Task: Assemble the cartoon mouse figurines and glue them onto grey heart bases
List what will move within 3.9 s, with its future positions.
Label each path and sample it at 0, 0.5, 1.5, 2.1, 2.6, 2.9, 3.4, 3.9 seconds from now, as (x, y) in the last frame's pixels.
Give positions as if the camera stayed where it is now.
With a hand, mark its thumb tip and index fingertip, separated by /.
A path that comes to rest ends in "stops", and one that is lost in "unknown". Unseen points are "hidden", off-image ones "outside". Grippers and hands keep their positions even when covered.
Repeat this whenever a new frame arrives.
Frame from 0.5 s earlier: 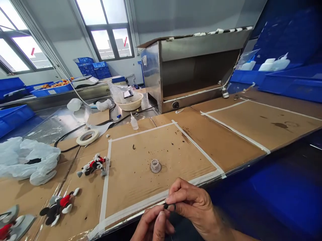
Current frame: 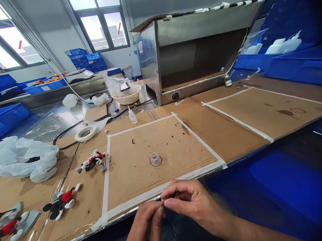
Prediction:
mouse figurine with grey megaphone: (92, 163) (92, 163) (92, 162) (107, 186) (117, 218) (124, 215) (128, 190) (123, 196)
small curved black tail piece: (162, 200) (168, 194) (172, 174) hidden hidden hidden (161, 159) (158, 157)
right hand: (164, 201)/(161, 201) (167, 193)/(168, 196) (172, 172)/(173, 177) (150, 194)/(153, 201) (131, 210)/(136, 216) (138, 209)/(142, 217) (163, 157)/(164, 162) (158, 153)/(161, 159)

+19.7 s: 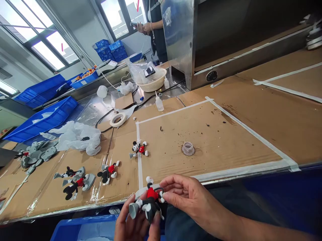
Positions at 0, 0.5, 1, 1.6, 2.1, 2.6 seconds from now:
mouse figurine with grey megaphone: (151, 199) (150, 201) (152, 204) (158, 206) stops
right hand: (160, 194)/(158, 188) (161, 209)/(155, 197) (165, 202)/(163, 203) (164, 205)/(159, 192) (167, 209)/(162, 194) (166, 209)/(162, 194)

